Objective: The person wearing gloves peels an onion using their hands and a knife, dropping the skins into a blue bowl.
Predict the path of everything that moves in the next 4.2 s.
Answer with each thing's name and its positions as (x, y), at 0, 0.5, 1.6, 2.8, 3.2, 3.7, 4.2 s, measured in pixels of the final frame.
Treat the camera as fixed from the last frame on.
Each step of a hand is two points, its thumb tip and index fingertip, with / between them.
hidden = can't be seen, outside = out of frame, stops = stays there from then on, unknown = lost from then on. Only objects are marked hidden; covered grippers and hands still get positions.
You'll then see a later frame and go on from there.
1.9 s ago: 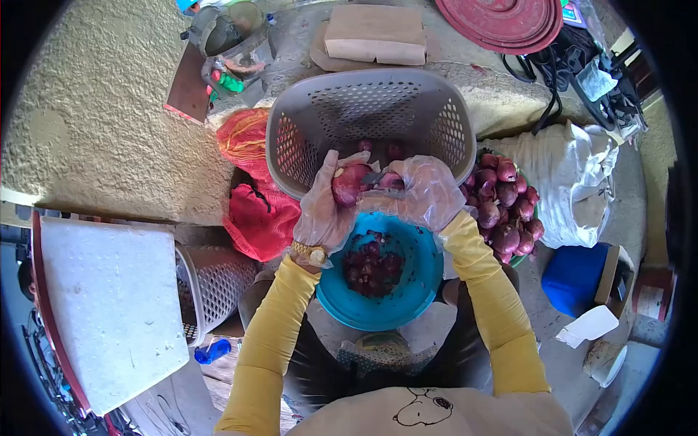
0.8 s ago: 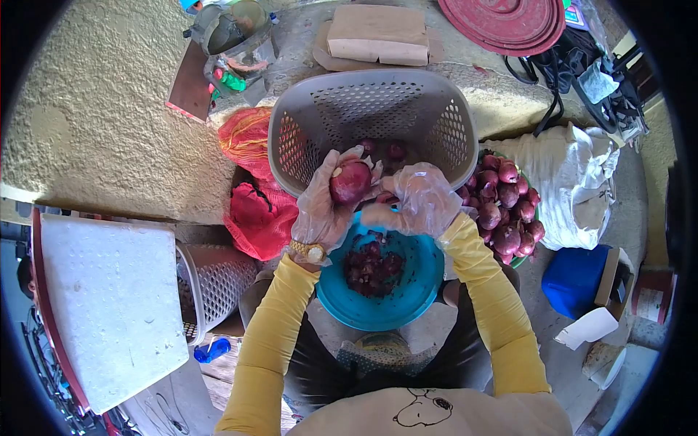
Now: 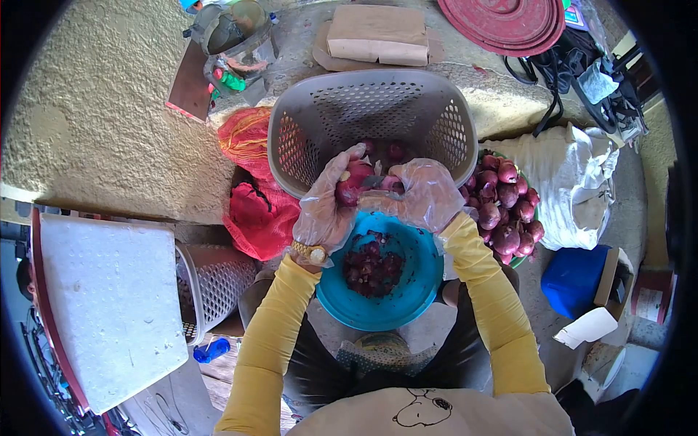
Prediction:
large red onion: (353, 183) (352, 181) (352, 181) (346, 162) (336, 181) (331, 189) (339, 187)
small knife with red handle: (389, 184) (389, 201) (387, 203) (404, 152) (395, 160) (373, 184) (371, 181)
left hand: (340, 158)/(359, 150) (337, 155)/(358, 149) (334, 150)/(357, 146) (317, 149)/(347, 143) (303, 147)/(347, 156) (308, 158)/(332, 162) (316, 160)/(349, 163)
right hand: (371, 209)/(396, 177) (369, 218)/(390, 195) (373, 221)/(386, 189) (376, 173)/(381, 156) (391, 156)/(376, 162) (345, 222)/(373, 184) (344, 220)/(372, 187)

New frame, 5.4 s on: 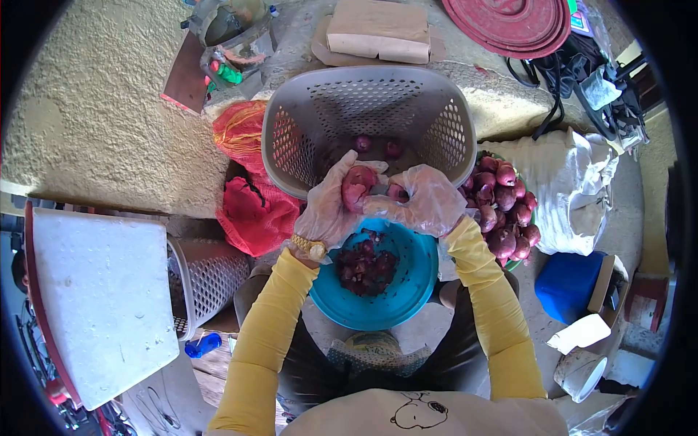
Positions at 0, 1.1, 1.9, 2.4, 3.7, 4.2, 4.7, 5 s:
large red onion: (358, 186) (356, 187) (350, 193) (331, 188) (352, 200) (352, 201) (331, 187) (332, 186)
small knife with red handle: (395, 192) (392, 192) (383, 209) (391, 234) (385, 201) (381, 204) (388, 231) (387, 234)
left hand: (346, 155)/(381, 167) (342, 156)/(372, 167) (346, 173)/(353, 171) (309, 158)/(336, 165) (343, 165)/(367, 186) (345, 164)/(375, 188) (323, 161)/(344, 166) (319, 159)/(352, 165)
right hand: (369, 213)/(391, 200) (370, 217)/(395, 185) (366, 230)/(377, 201) (355, 265)/(383, 245) (361, 232)/(379, 192) (361, 229)/(367, 189) (352, 262)/(370, 240) (352, 264)/(374, 245)

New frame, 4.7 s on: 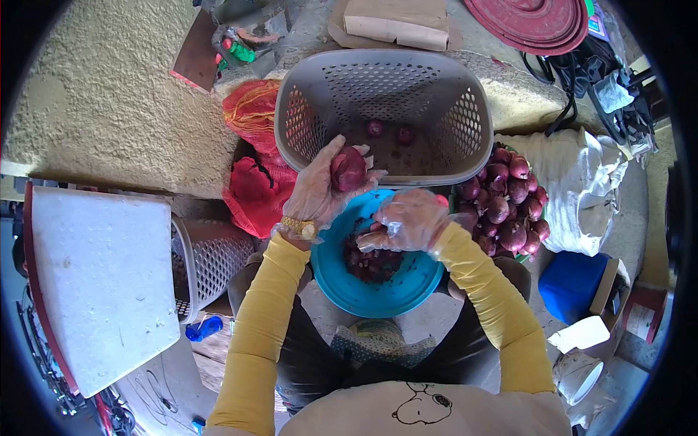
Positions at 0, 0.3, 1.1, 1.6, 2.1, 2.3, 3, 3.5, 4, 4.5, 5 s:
large red onion: (348, 169) (350, 167) (361, 175) (363, 175) (364, 179) (365, 179) (350, 169) (355, 173) (360, 177) (362, 177) (365, 179)
small knife with red handle: (404, 217) (401, 220) (397, 174) (395, 179) (395, 185) (393, 197) (404, 211) (396, 178) (395, 178) (394, 184) (394, 190)
left hand: (341, 141)/(361, 148) (337, 139)/(371, 146) (349, 143)/(377, 153) (353, 144)/(380, 155) (363, 159)/(374, 166) (359, 150)/(378, 164) (333, 137)/(360, 149) (339, 142)/(364, 150) (352, 147)/(372, 154) (355, 147)/(374, 155) (360, 156)/(377, 166)
right hand: (366, 247)/(385, 225) (364, 249)/(387, 231) (370, 206)/(398, 179) (374, 205)/(395, 179) (372, 206)/(397, 188) (369, 220)/(394, 199) (364, 242)/(394, 224) (367, 216)/(394, 186) (372, 209)/(399, 184) (372, 210)/(397, 187) (378, 209)/(395, 185)

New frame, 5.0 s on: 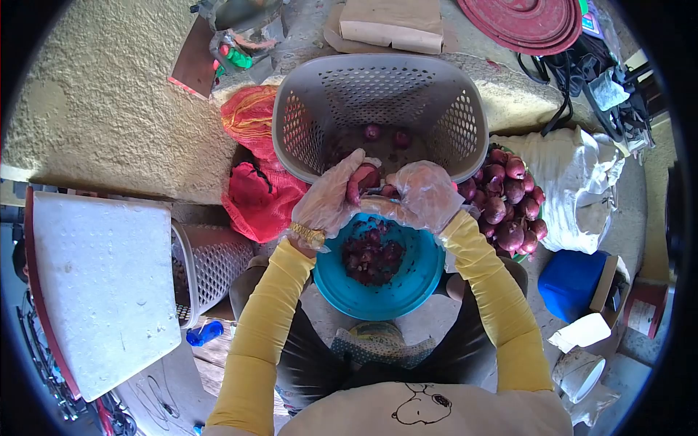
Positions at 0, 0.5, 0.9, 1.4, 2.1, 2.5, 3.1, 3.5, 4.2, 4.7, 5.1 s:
large red onion: (362, 182) (346, 167) (346, 168) (364, 184) (365, 183) (366, 184) (351, 172) (361, 186) (367, 192) (362, 185) (347, 171)
small knife with red handle: (390, 192) (399, 223) (399, 220) (395, 180) (392, 185) (390, 192) (404, 208) (397, 183) (397, 191) (391, 200) (398, 218)
left hand: (356, 159)/(373, 169) (335, 141)/(356, 151) (332, 143)/(351, 145) (355, 160)/(370, 165) (370, 199)/(365, 158) (373, 199)/(366, 160) (335, 147)/(361, 154) (346, 154)/(371, 165) (358, 159)/(379, 180) (349, 153)/(374, 167) (331, 145)/(361, 155)
right hand: (375, 211)/(392, 187) (361, 253)/(384, 234) (364, 261)/(382, 232) (370, 211)/(394, 177) (374, 211)/(386, 175) (373, 210)/(390, 184) (369, 241)/(395, 218) (369, 217)/(399, 184) (381, 219)/(399, 189) (370, 223)/(393, 197) (367, 250)/(386, 219)

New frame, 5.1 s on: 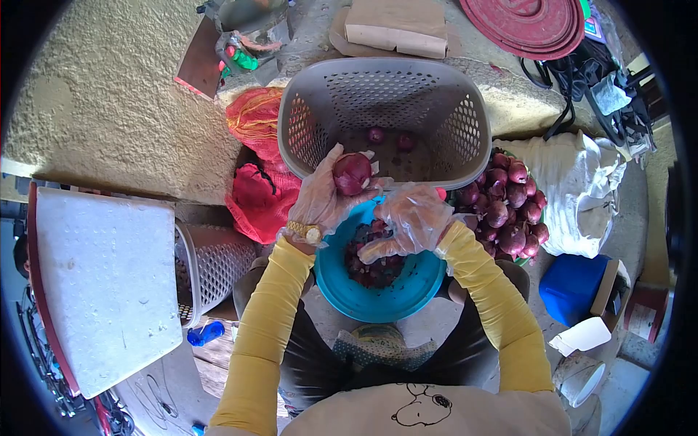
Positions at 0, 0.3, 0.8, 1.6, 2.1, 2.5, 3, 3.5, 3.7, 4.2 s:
large red onion: (352, 173) (362, 183) (369, 190) (370, 192) (365, 187) (351, 176) (339, 169) (328, 166) (330, 166) (335, 167)
small knife with red handle: (401, 220) (396, 199) (400, 194) (397, 201) (394, 204) (390, 210) (396, 230) (494, 131) (540, 131) (568, 133)
left hand: (337, 147)/(366, 157) (348, 150)/(378, 166) (358, 160)/(381, 176) (362, 157)/(389, 178) (356, 153)/(382, 171) (337, 146)/(365, 157) (323, 139)/(354, 147) (311, 138)/(339, 140) (312, 140)/(340, 141) (316, 141)/(346, 143)
right hand: (371, 251)/(390, 222) (371, 232)/(395, 199) (380, 217)/(400, 185) (381, 222)/(406, 200) (374, 229)/(405, 205) (376, 236)/(402, 211) (401, 245)/(400, 237) (517, 116)/(488, 105) (576, 132)/(553, 101) (575, 141)/(585, 105)

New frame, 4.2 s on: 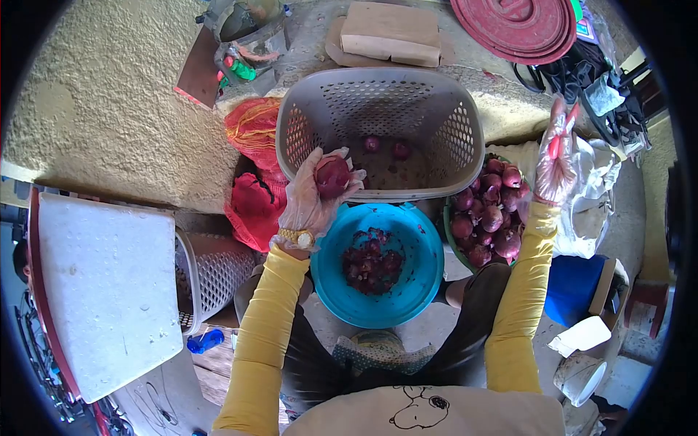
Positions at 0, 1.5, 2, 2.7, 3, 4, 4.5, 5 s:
large red onion: (332, 177) (342, 180) (346, 176) (349, 172) (357, 177) (358, 180) (365, 181) (365, 182)
small knife with red handle: (560, 136) (504, 101) (435, 124) (394, 146) (388, 176) (401, 165) (394, 176) (393, 182)
left hand: (313, 151)/(342, 153) (327, 153)/(356, 157) (330, 150)/(357, 154) (326, 145)/(361, 148) (340, 151)/(369, 155) (340, 153)/(370, 158) (349, 153)/(382, 161) (348, 153)/(383, 165)
right hand: (566, 144)/(576, 108) (499, 112)/(498, 99) (438, 117)/(423, 117) (394, 149)/(380, 150) (372, 208)/(385, 174) (378, 176)/(395, 172) (381, 203)/(397, 170) (381, 202)/(394, 176)

